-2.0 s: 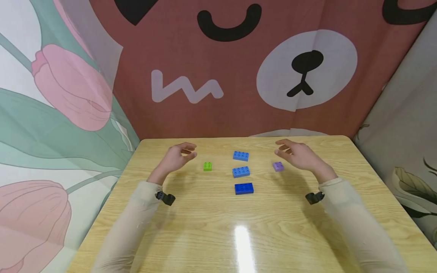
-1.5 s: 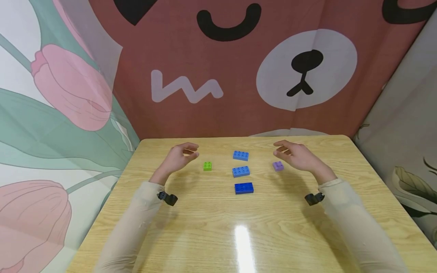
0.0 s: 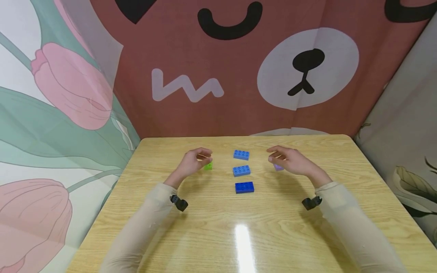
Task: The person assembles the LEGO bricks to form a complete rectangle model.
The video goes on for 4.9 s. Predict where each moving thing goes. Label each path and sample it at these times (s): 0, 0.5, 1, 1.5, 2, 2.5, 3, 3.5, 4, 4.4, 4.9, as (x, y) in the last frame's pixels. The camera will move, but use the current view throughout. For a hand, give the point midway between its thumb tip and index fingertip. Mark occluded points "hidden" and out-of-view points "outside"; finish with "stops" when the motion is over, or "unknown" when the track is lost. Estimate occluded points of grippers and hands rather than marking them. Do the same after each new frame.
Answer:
dark blue 2x4 LEGO brick: (244, 187) (244, 187) (244, 187) (244, 187) (244, 187) (244, 187) (244, 187) (244, 187) (245, 187) (247, 184) (251, 181)
left hand: (214, 156) (218, 158) (224, 162) (229, 165) (231, 167) (234, 169) (237, 169) (238, 170) (237, 171) (235, 171) (233, 171)
right hand: (270, 155) (266, 159) (263, 163) (259, 168) (256, 173) (252, 178) (250, 182) (250, 185) (252, 185) (254, 183) (257, 180)

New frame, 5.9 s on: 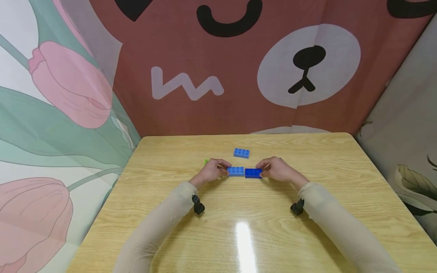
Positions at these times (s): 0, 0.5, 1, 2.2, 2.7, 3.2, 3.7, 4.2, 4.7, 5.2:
right hand: (260, 172) (259, 170) (259, 170) (255, 156) (253, 152) (251, 151) (249, 151) (247, 152) stops

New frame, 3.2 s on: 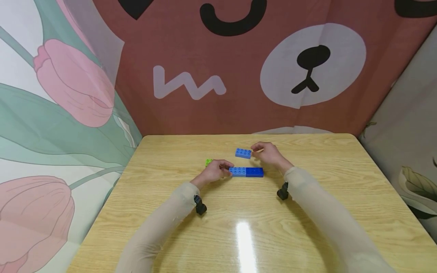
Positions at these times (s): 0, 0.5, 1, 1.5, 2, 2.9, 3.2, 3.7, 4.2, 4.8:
light blue 2x4 LEGO brick: (243, 153) (243, 153) (243, 153) (244, 153) (244, 153) (246, 153) (247, 153) (247, 155) (248, 159) (248, 164)
right hand: (253, 151) (251, 151) (249, 152) (248, 153) (249, 154) (251, 153) (251, 153) (253, 155) (254, 159) (254, 165)

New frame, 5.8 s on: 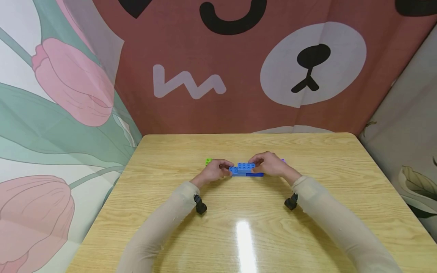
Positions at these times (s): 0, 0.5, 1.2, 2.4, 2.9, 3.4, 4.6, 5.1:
left hand: (235, 170) (235, 169) (239, 164) (243, 167) stops

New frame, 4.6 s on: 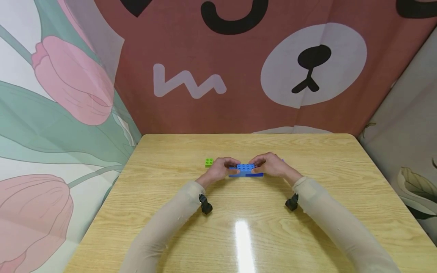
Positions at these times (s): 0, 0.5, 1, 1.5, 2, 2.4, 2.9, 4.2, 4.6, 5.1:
right hand: (252, 168) (253, 166) (258, 163) (263, 159) (270, 157) (275, 157) (281, 157) (281, 162) stops

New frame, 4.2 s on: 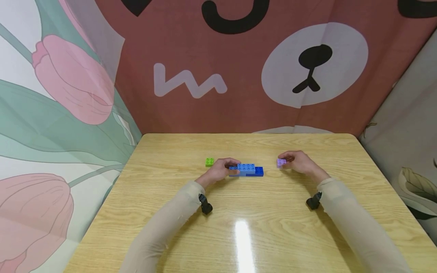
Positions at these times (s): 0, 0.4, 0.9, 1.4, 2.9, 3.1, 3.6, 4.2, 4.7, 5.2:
small purple LEGO brick: (281, 163) (281, 163) (279, 162) (275, 162) (262, 166) stops
right hand: (282, 162) (281, 163) (280, 162) (276, 162) (261, 167) stops

